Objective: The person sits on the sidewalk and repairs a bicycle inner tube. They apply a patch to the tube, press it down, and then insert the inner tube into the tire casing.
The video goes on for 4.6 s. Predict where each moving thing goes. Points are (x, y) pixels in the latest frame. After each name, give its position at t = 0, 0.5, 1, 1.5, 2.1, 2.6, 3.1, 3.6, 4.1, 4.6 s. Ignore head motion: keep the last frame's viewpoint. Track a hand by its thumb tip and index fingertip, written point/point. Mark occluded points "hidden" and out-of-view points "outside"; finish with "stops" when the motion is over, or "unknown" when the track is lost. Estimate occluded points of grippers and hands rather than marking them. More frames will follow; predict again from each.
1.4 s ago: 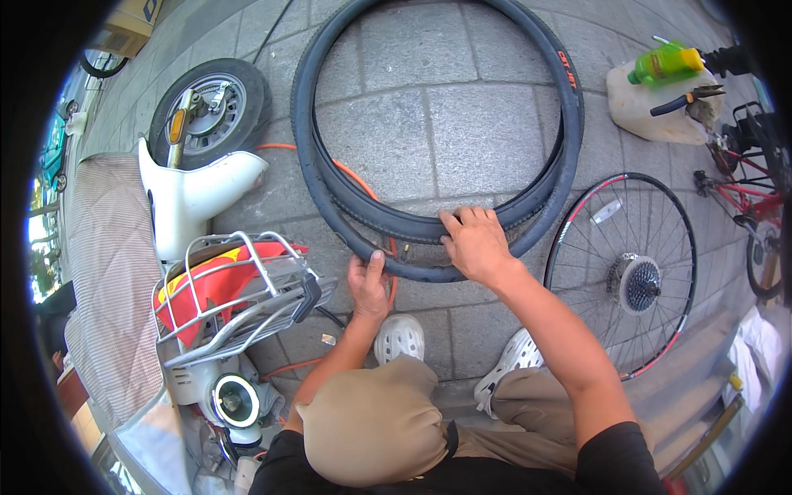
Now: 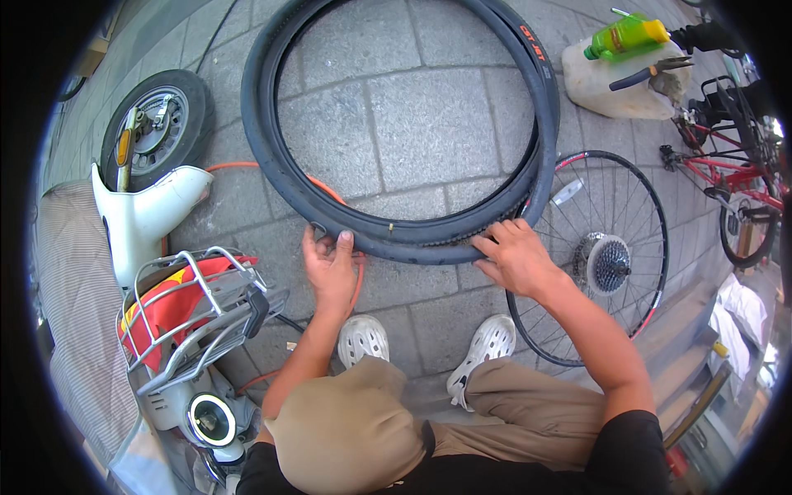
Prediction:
dark grey bicycle inner tube: (402, 252) (408, 237) (396, 241) (385, 238) (390, 236) (390, 236) (382, 238) (398, 240) (291, 141) hidden
left hand: (346, 234)/(314, 222) (359, 229)/(319, 219) (355, 231)/(320, 220) (358, 233)/(322, 220) (359, 233)/(325, 219) (359, 235)/(325, 220) (358, 236)/(326, 221) (357, 233)/(324, 221) (383, 200)/(423, 210) unknown
right hand: (483, 264)/(478, 244) (486, 244)/(483, 220) (344, 204)/(355, 198) (311, 202)/(324, 206) (318, 209)/(342, 216) (317, 202)/(341, 219) (311, 186)/(326, 214) (358, 209)/(372, 188) (337, 169)/(346, 133) unknown

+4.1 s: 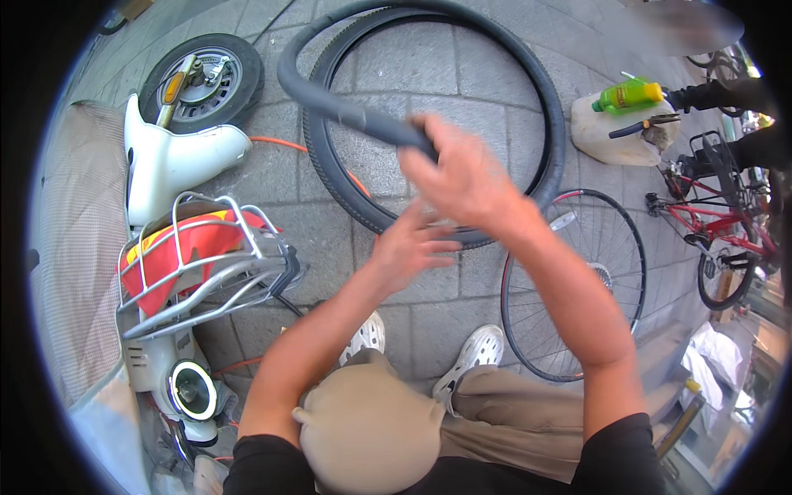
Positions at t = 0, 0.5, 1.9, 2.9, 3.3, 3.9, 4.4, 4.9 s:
dark grey bicycle inner tube: (371, 123) hidden (415, 239) (421, 236) (431, 230) (412, 236) stops

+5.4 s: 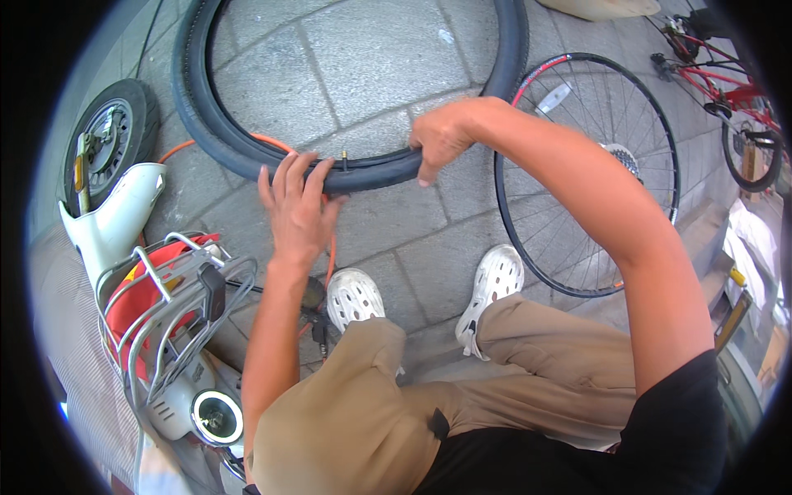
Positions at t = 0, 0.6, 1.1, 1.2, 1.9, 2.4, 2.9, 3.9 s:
dark grey bicycle inner tube: (356, 179) (337, 200) (343, 231) (345, 229) (354, 223) (356, 224) stops
black bicycle tire with orange lettering: (369, 162) (369, 162) (369, 162) (369, 162) (328, 205) (336, 204) (357, 195) (338, 208)
left hand: (336, 198)/(322, 163) (291, 176)/(316, 188) (309, 212)/(313, 206) (312, 210)/(313, 207) (323, 201)/(316, 202) (324, 204)/(317, 205) (325, 209)/(318, 206) (327, 204)/(321, 198)
right hand: (426, 185)/(432, 161) (409, 201)/(418, 187) (402, 237)/(377, 210) (387, 236)/(373, 209) (342, 180)/(349, 186) (343, 178)/(352, 183) (421, 160)/(423, 159) (351, 176)/(360, 180)

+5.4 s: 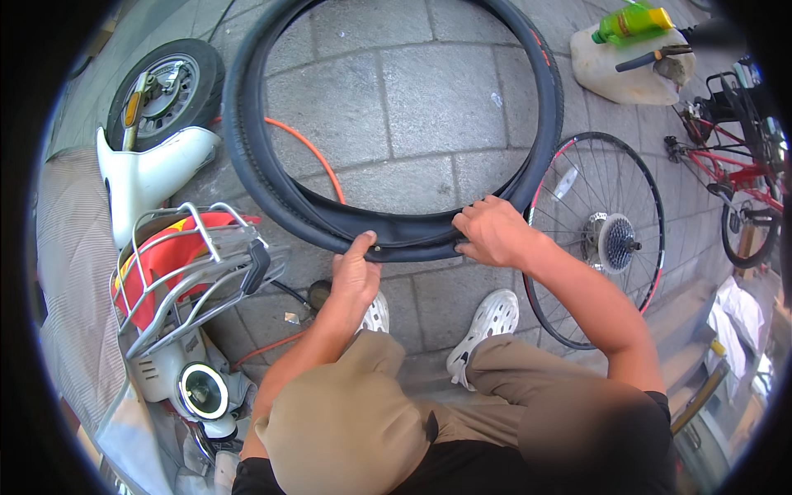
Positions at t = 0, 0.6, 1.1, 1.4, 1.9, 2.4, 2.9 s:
dark grey bicycle inner tube: (396, 254) (381, 263) (363, 251) (356, 223) (369, 179) (367, 226) (367, 188)
black bicycle tire with orange lettering: (402, 230) (399, 238) (380, 231) stops
left hand: (370, 231)/(364, 223) (353, 251)/(346, 236) (319, 247)/(339, 237) (313, 226)/(319, 217) (324, 180)/(306, 174) (324, 199)/(288, 190) (316, 169)/(281, 176)
right hand: (461, 246)/(468, 231) (446, 279)/(436, 256) (430, 271)/(412, 246) (421, 230)/(413, 207) (433, 211)/(440, 185) (436, 251)/(426, 229) (457, 196)/(454, 177)

